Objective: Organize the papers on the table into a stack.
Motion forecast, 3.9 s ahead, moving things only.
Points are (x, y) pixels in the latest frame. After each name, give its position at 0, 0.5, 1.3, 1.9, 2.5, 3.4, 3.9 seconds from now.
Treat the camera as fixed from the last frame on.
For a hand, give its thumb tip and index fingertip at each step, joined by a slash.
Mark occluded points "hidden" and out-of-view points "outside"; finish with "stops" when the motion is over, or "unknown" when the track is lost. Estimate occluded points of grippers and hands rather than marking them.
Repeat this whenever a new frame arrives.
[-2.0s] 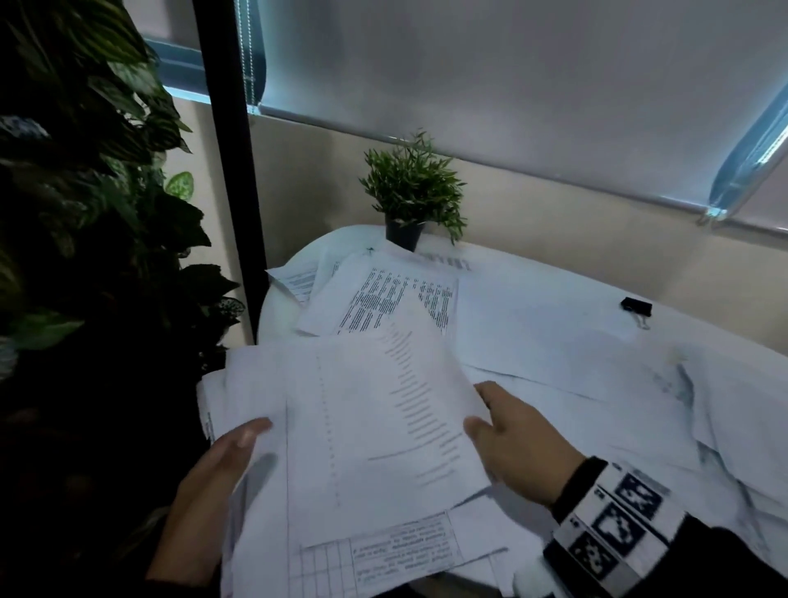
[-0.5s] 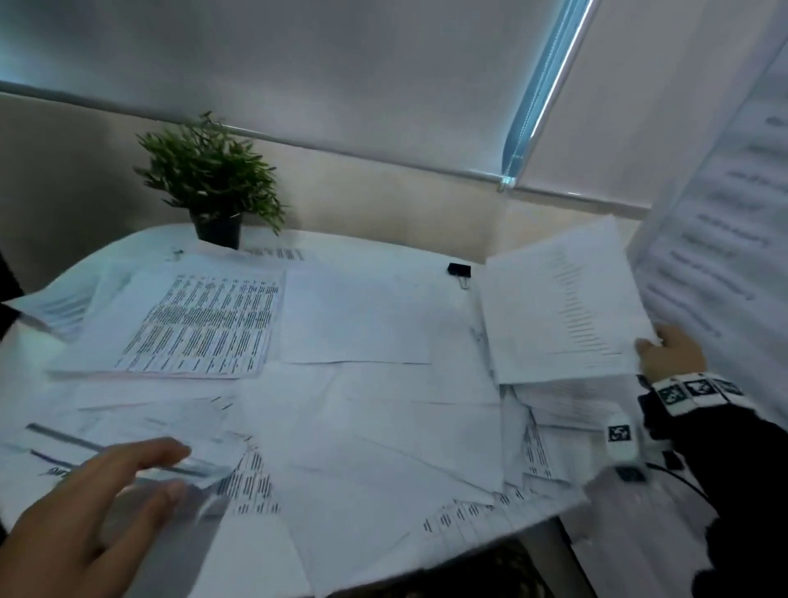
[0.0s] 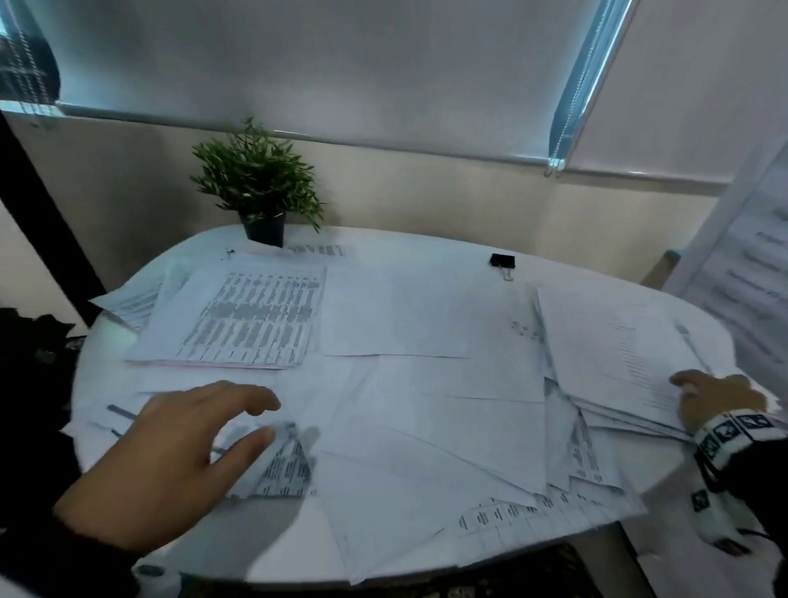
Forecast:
bundle of papers with a short-line list on top: (622, 358) (604, 325) (604, 325) (604, 325) hidden hidden hidden
sheet with printed table: (240, 314) (254, 305) (337, 268) (600, 296) (621, 354) (634, 362) (634, 362)
sheet with printed table: (394, 314) (394, 314) (394, 314) (394, 314) (394, 314) (401, 306) (428, 315)
left hand: (280, 425)/(290, 413) (230, 371)/(269, 336) (329, 313)/(356, 289) (429, 421)/(432, 387) (397, 351)/(394, 318) (395, 358)/(398, 334) (405, 298)/(405, 310)
right hand: (682, 396)/(671, 384) (515, 411)/(478, 391) (492, 309)/(478, 302) (667, 332)/(655, 298) (666, 398)/(649, 387) (521, 452)/(514, 408) (525, 456)/(520, 396)

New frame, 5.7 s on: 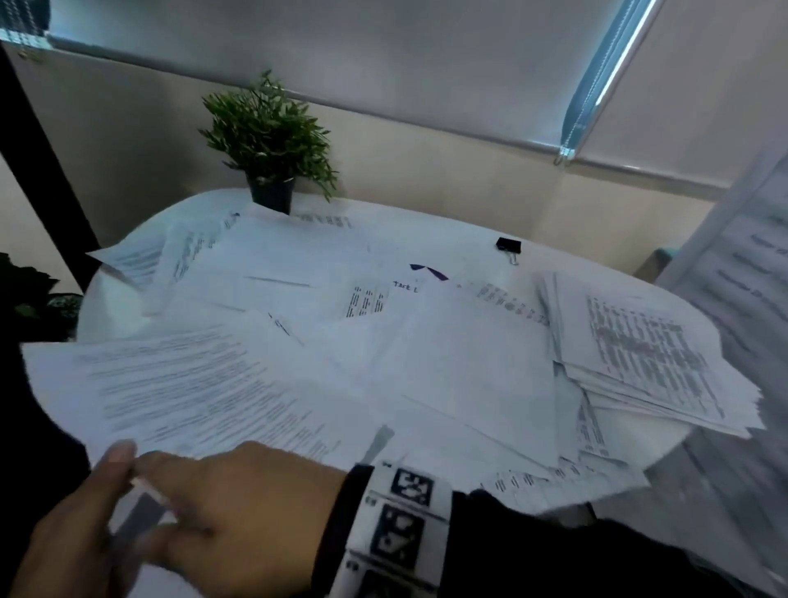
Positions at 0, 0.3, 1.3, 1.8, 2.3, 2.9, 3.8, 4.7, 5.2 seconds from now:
sheet with printed table: hidden (237, 418) (289, 501) (299, 504) (297, 522) (289, 556) hidden hidden hidden
sheet with text paragraphs: hidden (358, 331) (226, 418) (231, 421) (235, 420) (267, 472) hidden hidden hidden
form sheet with empty boxes: (468, 364) (468, 364) (468, 364) (417, 358) (406, 362) (336, 314) (291, 438) (288, 435) (275, 468)
sheet with printed table: hidden hidden hidden hidden hidden hidden (470, 333) (471, 338) (309, 264)

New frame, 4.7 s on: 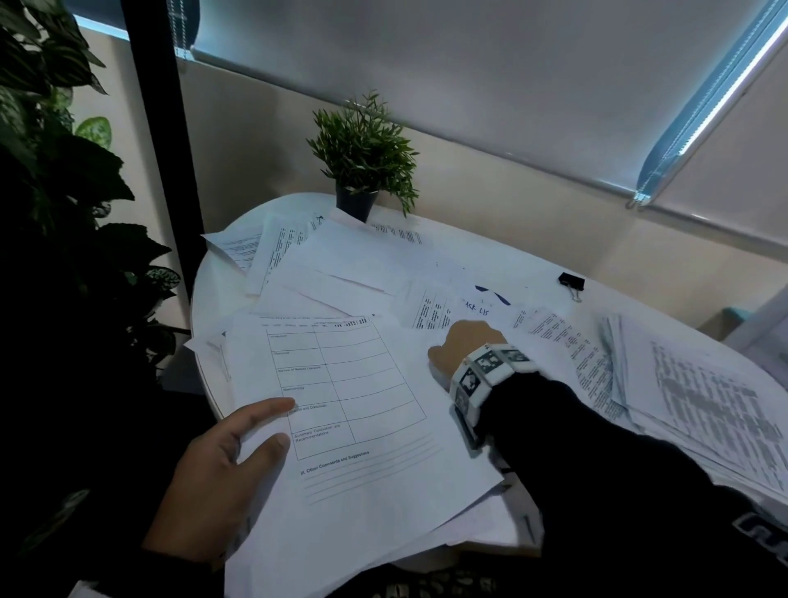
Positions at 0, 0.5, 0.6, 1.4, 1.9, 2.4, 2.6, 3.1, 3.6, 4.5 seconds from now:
form sheet with empty boxes: (351, 425) (338, 450) (321, 497) hidden hidden hidden hidden hidden hidden hidden
sheet with printed table: (542, 364) (412, 271) (377, 342) (337, 434) (316, 444) (394, 512) hidden hidden hidden hidden
table printouts with black handwritten heading: hidden hidden hidden (476, 407) (356, 286) (314, 384) (355, 282) (387, 308) (700, 314) (678, 391)
bundle of table printouts with red lettering: hidden hidden hidden hidden hidden (574, 366) (574, 366) (574, 366) (574, 366) (571, 390)
left hand: (288, 433)/(300, 406) (277, 439)/(285, 410) (257, 402)/(278, 407) (276, 422)/(271, 385) (261, 376)/(285, 379) (261, 394)/(216, 319) (270, 313)/(199, 230) (297, 330)/(300, 309) (394, 343)/(371, 320) (528, 362)/(464, 348)
right hand: (442, 349)/(452, 360) (502, 231)/(491, 220) (437, 323)/(431, 321) (520, 376)/(536, 339) (303, 350)/(318, 306) (375, 355)/(420, 296) (432, 305)/(436, 278) (436, 386)/(440, 337) outside (668, 415)/(667, 400)

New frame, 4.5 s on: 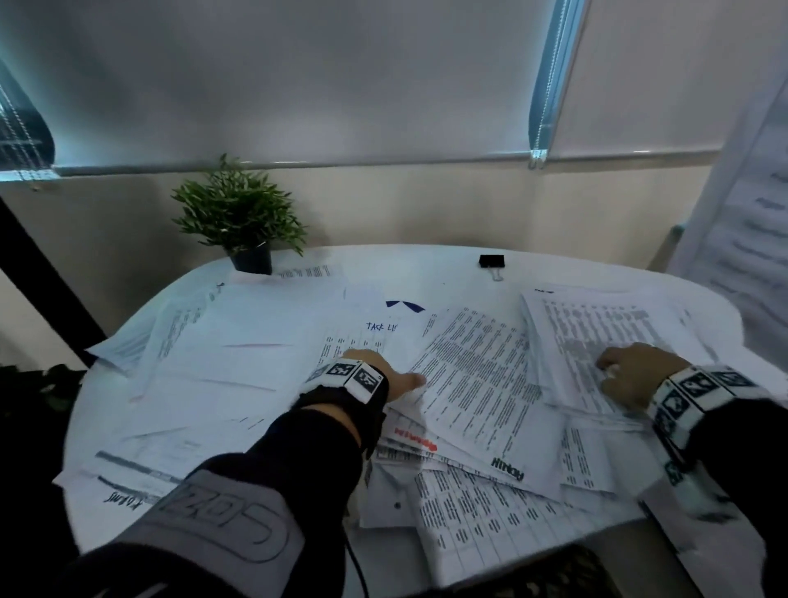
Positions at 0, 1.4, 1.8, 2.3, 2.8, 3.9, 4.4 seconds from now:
bundle of table printouts with red lettering: (474, 388) (372, 314) (380, 316) (466, 267) (621, 348) (612, 341) (612, 341)
table sheet headed TASK LIST: (351, 349) (351, 349) (351, 349) (351, 349) (351, 349) (420, 340) (357, 308)
left hand: (428, 372)/(375, 375) (340, 345)/(322, 317) (351, 344)/(333, 311) (364, 337)/(356, 307) (378, 407)/(370, 375) (370, 379)/(336, 341) (306, 303)/(302, 297)
right hand: (594, 376)/(595, 359) (454, 346)/(456, 307) (447, 373)/(435, 346) (549, 328)/(551, 299) (700, 381)/(682, 343) (498, 354)/(486, 338) (461, 379)/(463, 343)

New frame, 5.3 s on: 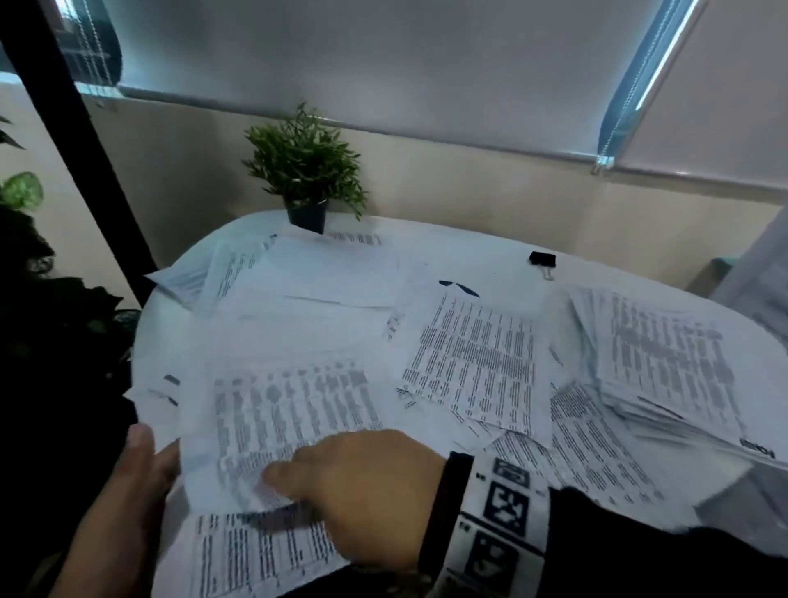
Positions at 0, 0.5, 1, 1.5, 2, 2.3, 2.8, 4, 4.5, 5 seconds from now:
table sheet headed TASK LIST: (252, 549) (359, 535) (366, 529) hidden hidden hidden hidden hidden hidden hidden
sheet with printed table: (289, 419) (237, 461) (232, 462) hidden hidden hidden hidden hidden hidden hidden
sheets with printed tables: (474, 358) (461, 337) (392, 372) (235, 439) (229, 379) (439, 269) (676, 342) (694, 362) stops
left hand: (185, 405)/(238, 414) (211, 470)/(191, 403) (187, 440)/(212, 423) (197, 442)/(132, 374) (175, 426)/(132, 401) (208, 425)/(189, 400) (379, 401)/(373, 384) (457, 456)/(457, 376) (456, 462)/(450, 389) (455, 457)/(452, 351)
right hand: (315, 500)/(257, 474) (397, 390)/(418, 360) (391, 325)/(366, 313) (313, 373)/(334, 317) (345, 408)/(340, 348) (509, 315)/(511, 289) (758, 370)/(748, 326) (492, 368)/(541, 364) (490, 373)/(522, 368) (522, 342)/(537, 323)

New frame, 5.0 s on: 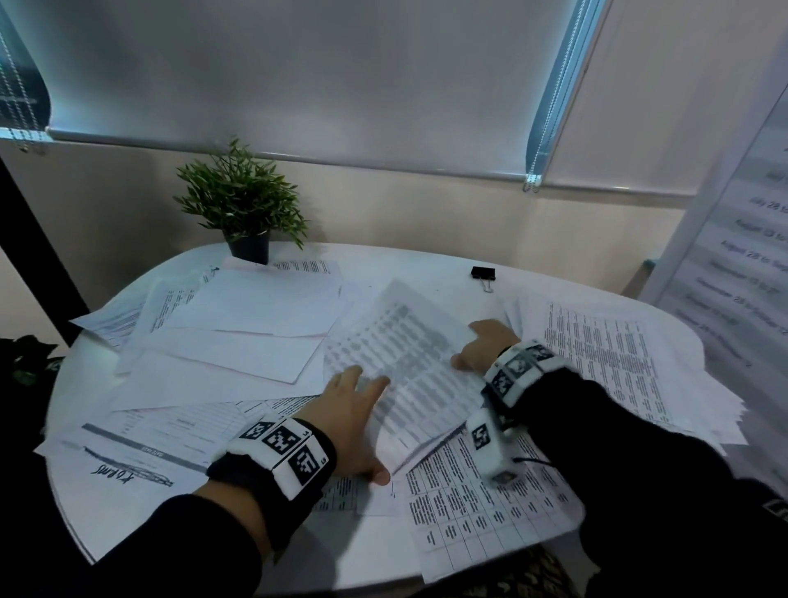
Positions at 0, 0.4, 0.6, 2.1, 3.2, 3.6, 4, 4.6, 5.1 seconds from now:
sheet with printed table: (400, 370) (603, 322) (608, 363) hidden hidden hidden hidden hidden hidden
sheets with printed tables: (480, 499) (480, 499) (480, 499) (540, 272) (568, 345) (568, 345) (568, 345) (568, 345) hidden
sheet with printed table: hidden (344, 371) (344, 371) (392, 387) (421, 342) (393, 325) (155, 418) (73, 492) outside
table sheet headed TASK LIST: (259, 302) (259, 302) (259, 302) (259, 302) (259, 302) (259, 302) (256, 305) (252, 309) (117, 445)
left hand: (388, 476)/(386, 371) (392, 476)/(386, 408) (392, 476)/(377, 410) (403, 341)/(399, 336) (419, 353)/(410, 367) (349, 328)/(331, 306) (91, 444)/(79, 405) (7, 524)/outside outside
right hand: (456, 356)/(471, 335) (681, 342)/(702, 305) (660, 399)/(652, 386) (599, 315)/(600, 309) (413, 367)/(424, 343) (440, 340)/(438, 287) (235, 347)/(252, 308) (277, 368)/(265, 361) (174, 373)/(145, 291)

